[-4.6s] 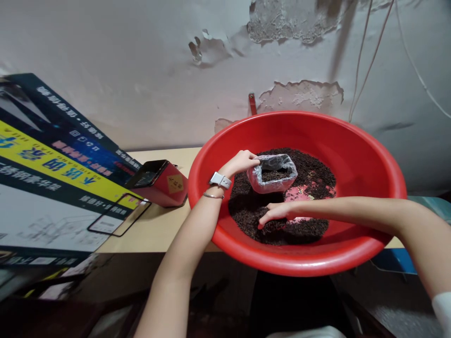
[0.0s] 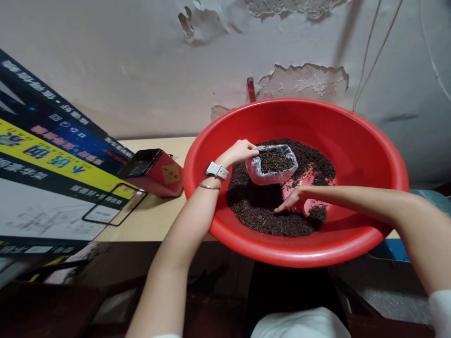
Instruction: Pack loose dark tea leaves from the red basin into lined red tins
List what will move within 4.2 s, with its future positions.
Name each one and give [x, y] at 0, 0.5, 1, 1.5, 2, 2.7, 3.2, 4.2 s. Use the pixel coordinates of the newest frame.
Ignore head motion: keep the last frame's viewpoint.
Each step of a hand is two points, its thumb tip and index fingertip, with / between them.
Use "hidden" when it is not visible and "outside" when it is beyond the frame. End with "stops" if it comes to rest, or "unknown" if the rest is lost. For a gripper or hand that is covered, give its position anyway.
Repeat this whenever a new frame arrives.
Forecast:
left hand: [256, 154]/[249, 157] [256, 154]/[249, 157] [256, 154]/[249, 158] [256, 154]/[249, 157] [255, 152]/[252, 159] [257, 144]/[261, 144] [255, 143]/[260, 142] [258, 159]/[248, 167]

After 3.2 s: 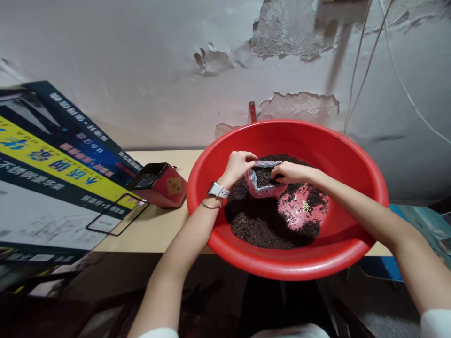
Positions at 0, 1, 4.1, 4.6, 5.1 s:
red tea tin: [266, 182] [268, 181] [403, 231] [426, 242] [410, 237]
clear plastic liner bag: [265, 177] [269, 175] [408, 217] [435, 226] [430, 208]
left hand: [254, 161]/[259, 160] [257, 175]/[247, 183] unknown
right hand: [278, 177]/[274, 180] [289, 165]/[291, 172] [436, 209]/[430, 210] unknown

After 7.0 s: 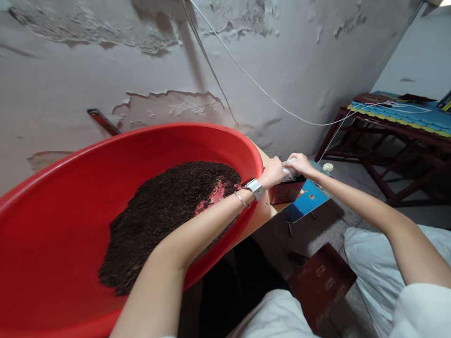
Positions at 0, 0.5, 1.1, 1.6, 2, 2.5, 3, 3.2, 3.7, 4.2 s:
black tin lid: hidden hidden hidden hidden hidden [303, 152] [293, 171] stops
left hand: [287, 174]/[284, 167] [289, 172]/[290, 173] [285, 190]/[290, 178] [285, 191]/[287, 184] [285, 194]/[299, 180] [268, 146]/[274, 141] [293, 188]/[292, 166] [292, 192]/[293, 167] [293, 188]/[293, 165] [291, 194]/[293, 164]
right hand: [285, 165]/[288, 164] [298, 169]/[287, 163] [289, 167]/[293, 168] unknown

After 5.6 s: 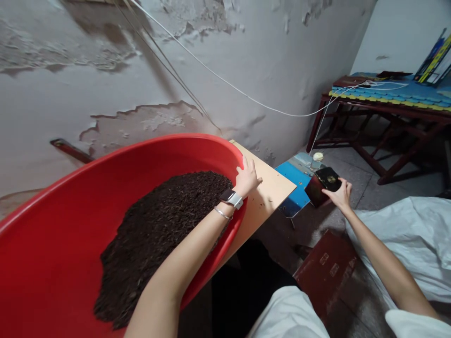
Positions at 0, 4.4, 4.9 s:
right hand: [322, 191]/[336, 179] [242, 244]/[236, 231] unknown

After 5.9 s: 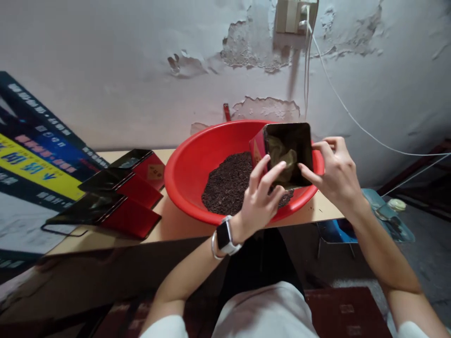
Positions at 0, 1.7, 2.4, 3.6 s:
red tea tin: [283, 155] [333, 197] [352, 206] [351, 202]
clear plastic liner bag: [281, 159] [335, 196] [353, 184] [353, 190]
left hand: [285, 192]/[289, 187] [337, 212]/[342, 203] [351, 200]/[355, 193] [336, 194]/[337, 192]
right hand: [304, 161]/[309, 150] [354, 177]/[350, 178] [353, 170]/[346, 170] [361, 205]/[359, 200]

